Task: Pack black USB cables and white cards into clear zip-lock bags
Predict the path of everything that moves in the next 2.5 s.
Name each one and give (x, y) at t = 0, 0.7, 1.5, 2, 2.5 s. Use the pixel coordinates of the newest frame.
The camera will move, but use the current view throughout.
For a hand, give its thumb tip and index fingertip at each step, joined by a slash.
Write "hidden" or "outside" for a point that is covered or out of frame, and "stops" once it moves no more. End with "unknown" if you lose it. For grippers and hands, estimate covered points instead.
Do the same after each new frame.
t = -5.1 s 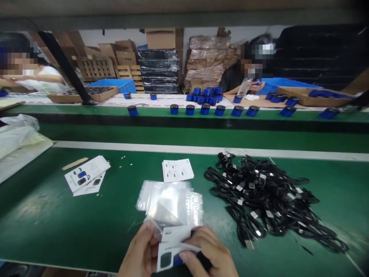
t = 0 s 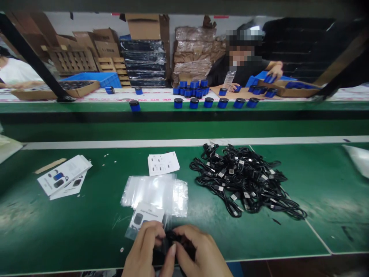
white printed cards: (146, 219) hidden hidden (144, 222) (138, 221)
coiled black USB cable: (175, 243) (174, 247) (169, 248) (172, 251) (161, 244)
right hand: (180, 244)/(169, 237) (178, 245)/(167, 241) (176, 249)/(167, 248) (178, 268)/(164, 252) (174, 271)/(158, 239)

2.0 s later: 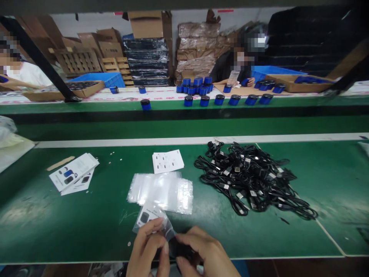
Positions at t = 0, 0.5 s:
coiled black USB cable: (178, 247) (167, 240)
right hand: (184, 263)/(170, 247) (180, 265)/(164, 235)

